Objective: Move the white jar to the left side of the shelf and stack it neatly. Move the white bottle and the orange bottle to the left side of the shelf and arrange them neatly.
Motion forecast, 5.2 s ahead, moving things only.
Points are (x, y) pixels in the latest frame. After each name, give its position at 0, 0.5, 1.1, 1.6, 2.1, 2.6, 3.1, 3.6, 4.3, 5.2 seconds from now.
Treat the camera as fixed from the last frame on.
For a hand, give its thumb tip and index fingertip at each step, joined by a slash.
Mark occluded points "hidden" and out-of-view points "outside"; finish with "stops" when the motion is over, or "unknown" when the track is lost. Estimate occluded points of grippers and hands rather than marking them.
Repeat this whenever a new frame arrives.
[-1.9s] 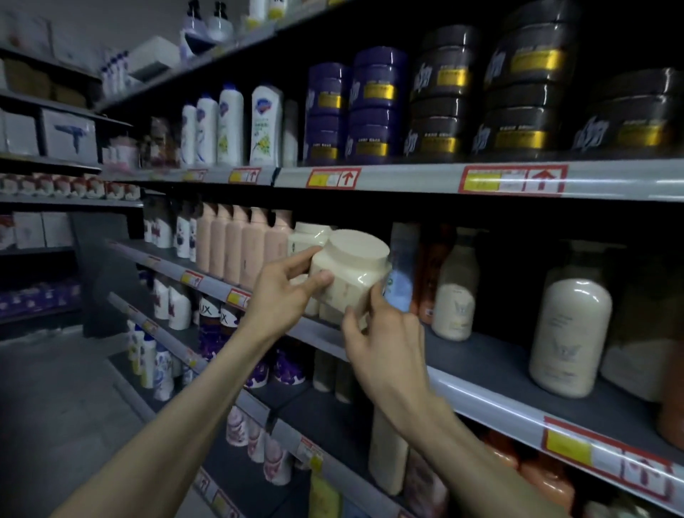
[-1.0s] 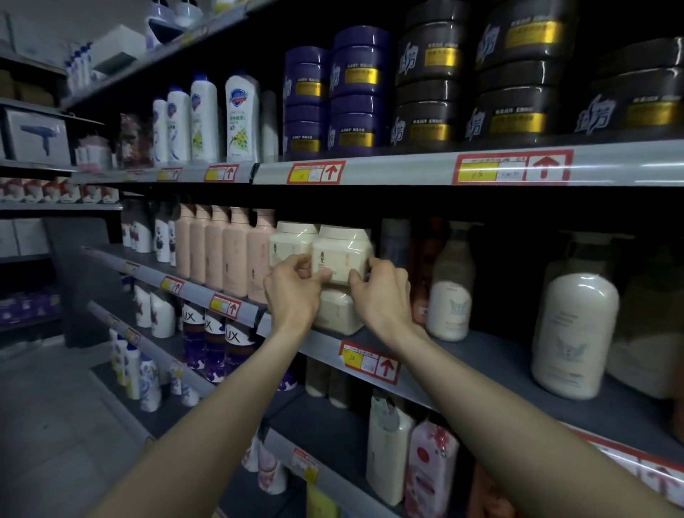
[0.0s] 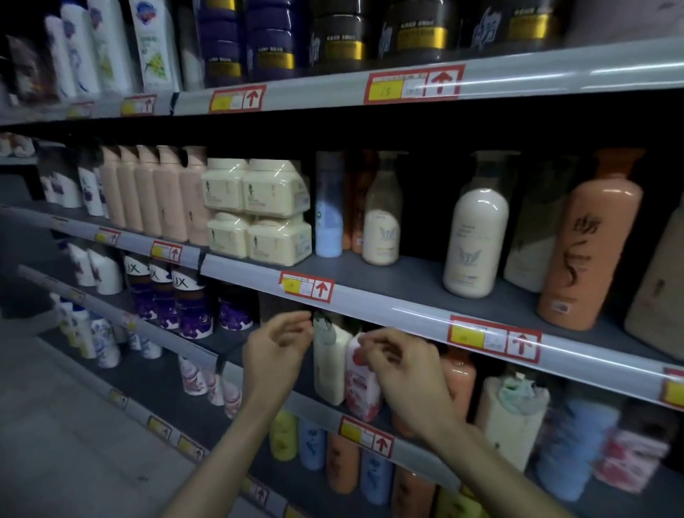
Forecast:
cream pump bottle with round tag: (331, 360) (331, 356) (309, 364) (413, 309) outside outside (664, 267) (667, 272) stops
orange bottle: (588, 244) (588, 244) (588, 244) (588, 244) (588, 244) (588, 244) (588, 244) (581, 246) (473, 216) (347, 208)
left hand: (310, 333)/(310, 318) (320, 372)/(330, 333) (315, 386)/(300, 357) (421, 360)/(403, 300) outside outside outside/(642, 269) (566, 278)/(562, 240) (467, 268)/(457, 212) (350, 231)/(339, 216)
right hand: (368, 345)/(358, 345) (318, 407)/(324, 388) (310, 404)/(316, 378) (457, 363)/(459, 336) outside outside outside (588, 328)/(604, 266) (485, 281)/(480, 248) (338, 256)/(343, 243)

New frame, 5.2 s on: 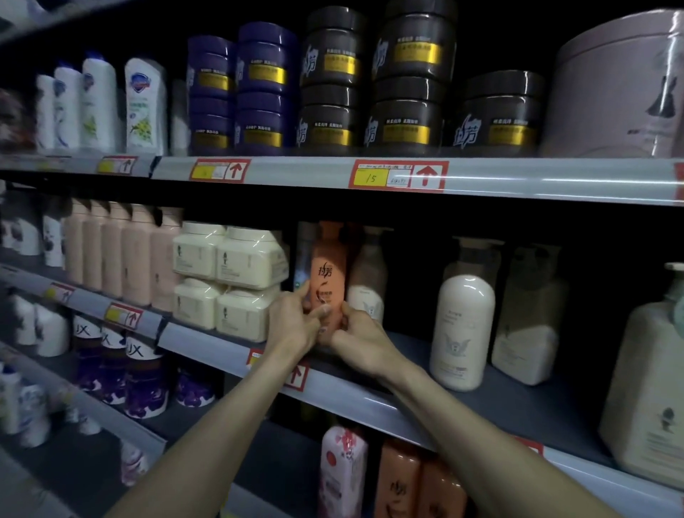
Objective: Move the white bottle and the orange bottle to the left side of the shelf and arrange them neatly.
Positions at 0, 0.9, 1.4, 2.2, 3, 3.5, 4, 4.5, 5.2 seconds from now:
orange bottle: (327, 280) (349, 276) stops
white rounded pump bottle: (368, 278) (368, 278) (389, 285) (387, 300) (267, 385) (222, 402) (223, 401) (220, 392) (218, 395)
left hand: (329, 305)/(318, 288) (351, 314)/(359, 299) (370, 336)/(386, 333) (382, 339)/(378, 319) (256, 446)/(252, 396) (211, 444)/(210, 403) (218, 435)/(216, 397) (212, 420)/(214, 407) (222, 447)/(224, 415)
right hand: (314, 338)/(322, 319) (371, 326)/(399, 311) (374, 341)/(379, 332) (383, 353)/(399, 351) (275, 451)/(285, 394) (224, 449)/(229, 414) (222, 441)/(230, 419) (208, 454)/(221, 420) (229, 484)/(244, 455)

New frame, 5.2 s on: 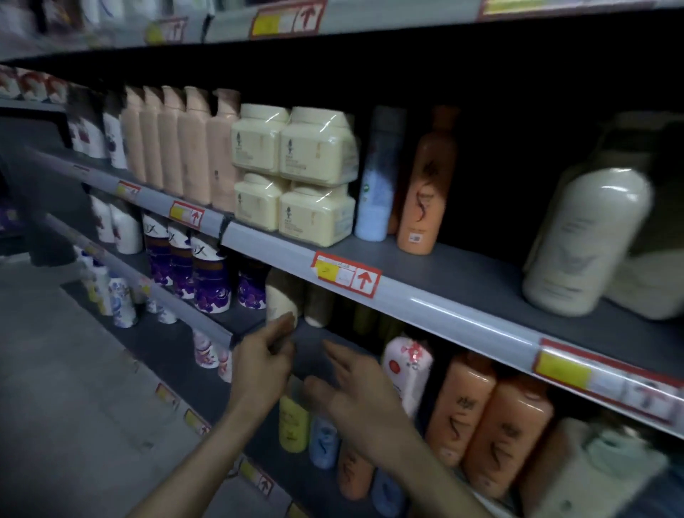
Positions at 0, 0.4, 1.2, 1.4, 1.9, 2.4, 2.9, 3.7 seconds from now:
white rounded pump bottle: (590, 224) (590, 224) (556, 192) (439, 217) (308, 346) (316, 323) (313, 314) (309, 314)
left hand: (289, 343)/(290, 315) (451, 285)/(461, 257) (521, 267)/(506, 199) (405, 289)/(388, 229) (292, 382)/(286, 346) (306, 348)/(304, 320) (297, 343)/(301, 327) (284, 315)/(292, 295)
right hand: (302, 375)/(313, 353) (522, 333)/(521, 286) (544, 279)/(557, 228) (443, 296)/(471, 234) (306, 386)/(319, 344) (317, 347)/(319, 341) (309, 343)/(310, 333) (317, 353)/(304, 346)

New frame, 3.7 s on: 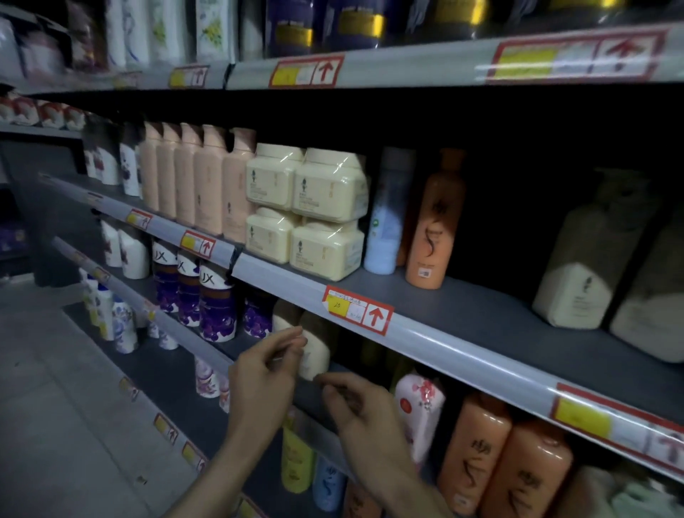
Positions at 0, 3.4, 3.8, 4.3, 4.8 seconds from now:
orange bottle: (527, 470) (527, 470) (532, 479) (527, 476) (529, 489)
left hand: (294, 350)/(303, 330) (340, 443)/(342, 428) (480, 495)/(467, 441) (473, 490)/(467, 444) (469, 510)/(461, 457)
right hand: (328, 390)/(314, 383) (429, 506)/(426, 469) (506, 516)/(532, 494) (494, 504)/(520, 499) outside/(522, 505)

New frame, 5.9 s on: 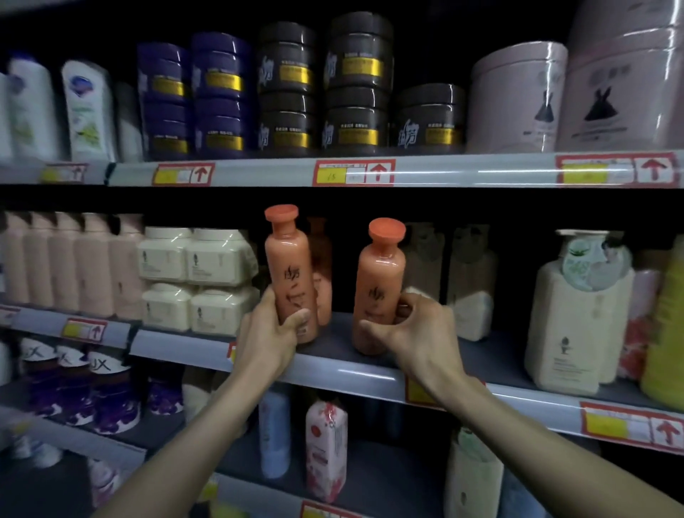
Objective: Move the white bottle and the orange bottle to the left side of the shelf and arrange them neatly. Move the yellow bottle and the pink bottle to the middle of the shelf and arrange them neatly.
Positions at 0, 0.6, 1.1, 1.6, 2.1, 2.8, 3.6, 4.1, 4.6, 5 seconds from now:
orange bottle: (291, 276) (277, 275) (283, 271) (284, 263) (284, 263) (285, 268) stops
orange bottle: (378, 288) (364, 281) (355, 274) (355, 265) (355, 265) (355, 273) (349, 270) stops
cream pump bottle with round tag: (423, 262) (423, 262) (423, 262) (423, 262) (423, 262) (423, 262) (423, 262) (423, 262) (423, 262) (420, 277)
left hand: (303, 312)/(291, 292) (283, 299)/(274, 302) (284, 295)/(277, 309) (314, 310)/(310, 292) (319, 305)/(314, 288) (299, 304)/(276, 305) (286, 309)/(272, 309) (284, 304)/(276, 311) (434, 321)/(388, 300) (415, 312)/(407, 308)
right hand: (363, 326)/(380, 317) (349, 303)/(376, 309) (345, 294)/(371, 296) (328, 326)/(327, 298) (326, 320)/(327, 299) (356, 307)/(372, 307) (361, 326)/(372, 333) (414, 363)/(412, 342) (447, 351)/(487, 310) (450, 324)/(495, 309)

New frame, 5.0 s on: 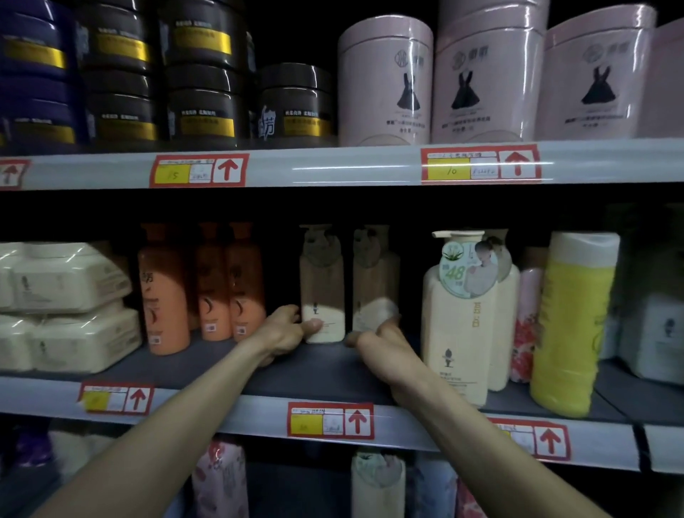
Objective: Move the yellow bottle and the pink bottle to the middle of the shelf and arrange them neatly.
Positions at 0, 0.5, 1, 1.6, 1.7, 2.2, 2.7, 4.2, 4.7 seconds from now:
cream pump bottle with round tag: (458, 320) (458, 320) (458, 320) (451, 322) (443, 323) (412, 308) (418, 299) (421, 294) (421, 294)
cream pump bottle with round tag: (375, 282) (368, 284) (361, 292) (368, 288) stops
cream pump bottle with round tag: (504, 315) (504, 315) (504, 315) (504, 315) (504, 315) (504, 315) (504, 315) (427, 315) (304, 304)
left hand: (320, 324)/(315, 319) (317, 323)/(321, 323) (303, 332)/(307, 315) (305, 348)/(276, 312) (312, 356)/(283, 319) (402, 349)/(399, 328) (408, 335)/(401, 345) (409, 368)/(402, 359) (289, 349)/(291, 339)
right hand: (346, 338)/(400, 316) (354, 334)/(396, 315) (357, 351)/(379, 322) (453, 373)/(489, 381) (428, 371)/(481, 387) (405, 349)/(449, 357) (424, 334)/(445, 336) (424, 383)/(435, 340) (302, 378)/(324, 346)

